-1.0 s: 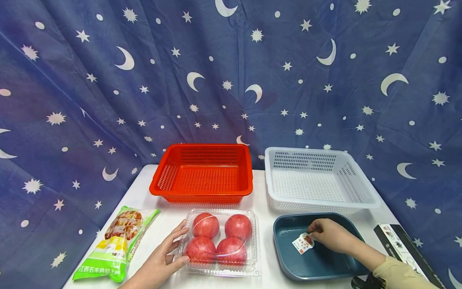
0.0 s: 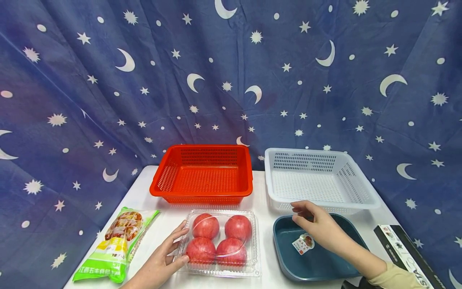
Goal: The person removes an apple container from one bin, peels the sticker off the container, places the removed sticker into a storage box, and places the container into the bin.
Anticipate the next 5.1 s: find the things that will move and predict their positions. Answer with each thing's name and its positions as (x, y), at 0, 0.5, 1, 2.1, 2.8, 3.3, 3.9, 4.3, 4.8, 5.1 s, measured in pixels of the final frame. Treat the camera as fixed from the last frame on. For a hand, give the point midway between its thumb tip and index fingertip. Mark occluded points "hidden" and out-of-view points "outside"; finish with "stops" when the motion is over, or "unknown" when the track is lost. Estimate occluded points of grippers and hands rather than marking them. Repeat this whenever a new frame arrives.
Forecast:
clear plastic container of red apples: (220, 242) (220, 242) (220, 242) (219, 241) (217, 240) (220, 237) (228, 223) (236, 200) (239, 176) (236, 171)
left hand: (188, 242) (188, 241) (188, 241) (186, 241) (184, 240) (184, 238) (172, 209) (159, 188) (159, 184) (159, 190)
right hand: (290, 211) (265, 225) (254, 236) (245, 235) (244, 234) (250, 231) (262, 216) (269, 196) (268, 175) (267, 169)

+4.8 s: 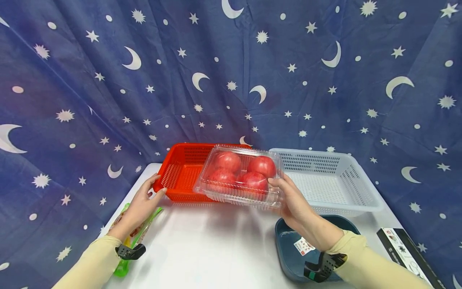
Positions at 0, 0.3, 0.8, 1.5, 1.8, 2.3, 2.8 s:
clear plastic container of red apples: (242, 175) (239, 170) (231, 162) (217, 162) (211, 166) (208, 168) (207, 170)
right hand: (271, 175) (270, 169) (256, 159) (237, 157) (230, 159) (225, 162) (225, 165)

